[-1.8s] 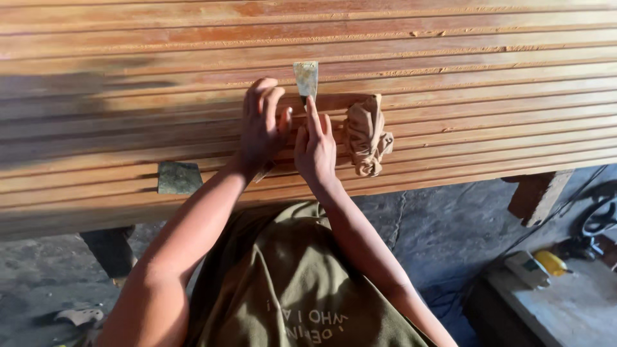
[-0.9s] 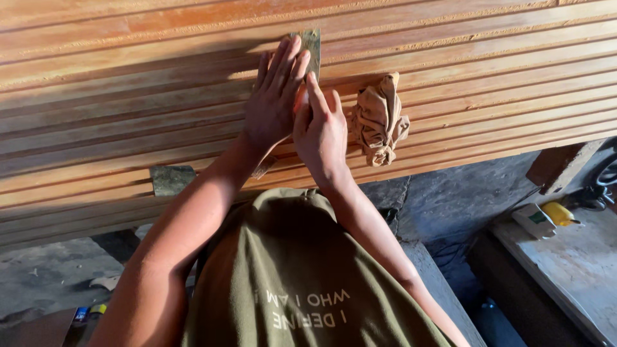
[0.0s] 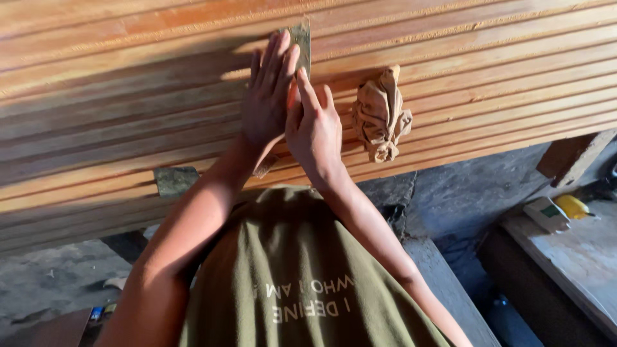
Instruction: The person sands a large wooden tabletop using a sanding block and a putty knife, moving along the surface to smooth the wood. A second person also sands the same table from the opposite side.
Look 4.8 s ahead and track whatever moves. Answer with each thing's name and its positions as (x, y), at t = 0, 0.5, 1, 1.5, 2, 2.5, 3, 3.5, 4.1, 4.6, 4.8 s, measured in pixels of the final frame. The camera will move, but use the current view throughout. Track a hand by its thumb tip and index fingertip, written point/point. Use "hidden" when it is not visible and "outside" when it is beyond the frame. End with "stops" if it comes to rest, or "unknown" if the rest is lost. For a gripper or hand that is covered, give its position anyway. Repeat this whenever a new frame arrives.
putty knife with wooden handle: (302, 66) (299, 69) (296, 67) (301, 64) (315, 62) (313, 59) (313, 54) (348, 43) (346, 32) stops
left hand: (296, 79)/(292, 44) (295, 83)/(290, 48) (294, 82)/(286, 44) (296, 80)/(291, 41) (308, 79)/(306, 40) (308, 78)/(302, 40) (311, 72)/(307, 32) (339, 72)/(346, 23) (341, 59)/(338, 13) (340, 59)/(333, 15) (337, 59)/(331, 15)
right hand: (298, 103)/(302, 70) (292, 107)/(299, 71) (290, 103)/(295, 65) (295, 102)/(300, 64) (309, 98)/(315, 65) (309, 99)/(313, 63) (310, 95)/(317, 58) (344, 81)/(351, 48) (344, 73)/(344, 40) (343, 71)/(343, 34) (341, 72)/(340, 39)

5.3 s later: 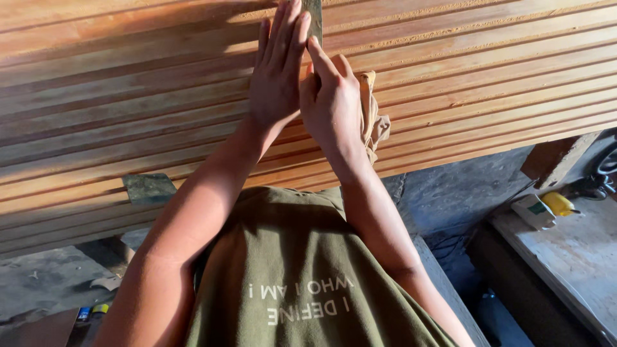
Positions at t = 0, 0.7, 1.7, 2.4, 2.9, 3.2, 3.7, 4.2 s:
putty knife with wooden handle: (314, 33) (311, 40) (261, 44) (252, 51) (250, 51) (247, 52) (246, 51) (220, 42)
left hand: (314, 63)/(302, 18) (313, 63)/(303, 18) (271, 67)/(251, 26) (262, 70)/(243, 31) (259, 67)/(241, 29) (258, 68)/(236, 28) (258, 74)/(235, 31) (237, 58)/(213, 17)
right hand: (314, 78)/(312, 42) (310, 76)/(310, 38) (267, 90)/(262, 48) (258, 97)/(255, 54) (256, 96)/(253, 53) (251, 92)/(248, 49) (253, 98)/(248, 58) (233, 87)/(227, 45)

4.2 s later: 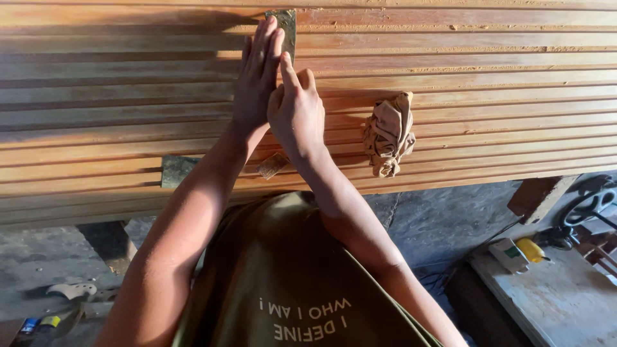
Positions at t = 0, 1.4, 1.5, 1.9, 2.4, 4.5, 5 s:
putty knife with wooden handle: (288, 49) (317, 159) (316, 160) (318, 165) stops
small folded brown sandpaper: (273, 166) (279, 165) (277, 163) (260, 31) (229, 11) hidden hidden
left hand: (291, 67)/(282, 29) (277, 164)/(272, 156) (278, 158)/(273, 155) (247, 21)/(245, 11) (220, 18)/(202, 4) unknown
right hand: (284, 91)/(287, 54) (323, 173)/(327, 154) (324, 169)/(330, 153) (454, 77)/(489, 76) (439, 85)/(479, 86) (432, 90)/(473, 92) (429, 90)/(471, 91)

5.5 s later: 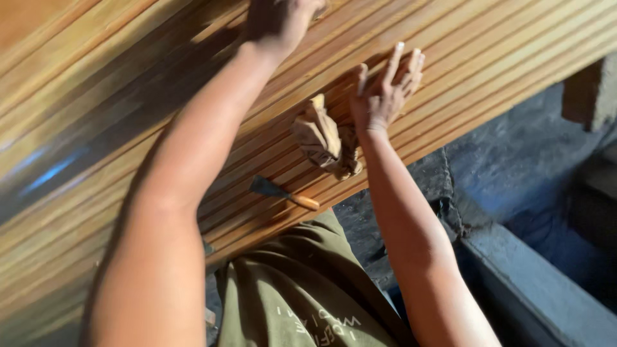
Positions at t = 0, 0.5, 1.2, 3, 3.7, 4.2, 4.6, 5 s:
small folded brown sandpaper: (321, 8) (252, 45) (170, 103) (124, 115) (147, 105) (241, 59) (236, 57) (227, 60)
left hand: outside/(308, 16) (246, 30)/(238, 33) (179, 90)/(164, 92) (141, 112)/(133, 107) (162, 96)/(141, 99) (119, 96)/(67, 93) (119, 161)/(77, 178) (124, 159)/(99, 174)
right hand: (362, 64)/(404, 39) (370, 59)/(408, 37) (374, 56)/(411, 34) (386, 44)/(424, 22) (380, 53)/(419, 31) (381, 42)/(421, 19) (257, 65)/(237, 38) (237, 66)/(237, 44)

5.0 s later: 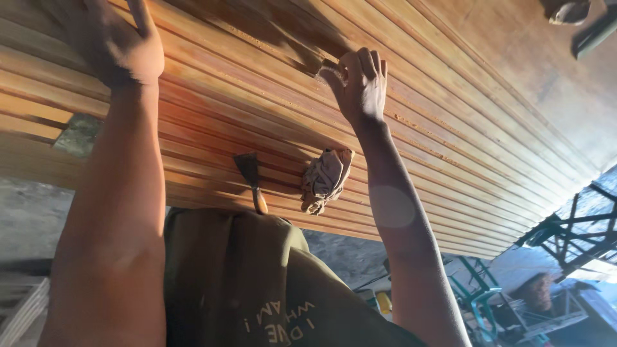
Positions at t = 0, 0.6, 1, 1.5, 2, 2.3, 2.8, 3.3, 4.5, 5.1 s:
small folded brown sandpaper: (330, 70) (338, 72) (338, 71) (328, 59) (289, 43) (307, 49) (306, 44) (270, 37) (268, 22) hidden
left hand: outside (141, 9)/outside (136, 7)/outside (138, 1)/outside outside (138, 4)/outside (132, 13)/outside outside unknown
right hand: (322, 76)/(343, 70) (337, 77)/(348, 69) (330, 73)/(343, 68) (310, 53)/(323, 51) (304, 53)/(314, 48) (300, 50)/(304, 43) (317, 59)/(318, 48) (277, 56)/(279, 28) (259, 14)/outside unknown

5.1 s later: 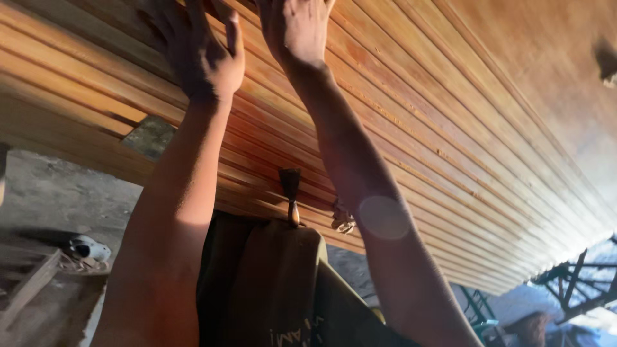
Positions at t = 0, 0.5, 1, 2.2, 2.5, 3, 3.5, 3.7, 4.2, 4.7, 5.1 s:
small folded brown sandpaper: hidden hidden hidden (327, 51) (370, 85) (355, 64) (337, 56) (354, 65) (335, 57) (396, 176) (426, 234)
left hand: (235, 9)/outside (230, 13)/outside (214, 20)/outside (219, 14)/outside (218, 11)/outside (211, 12)/outside (208, 23)/outside (213, 26)/outside (210, 24)/outside (203, 25)/outside (337, 194)/(356, 163)

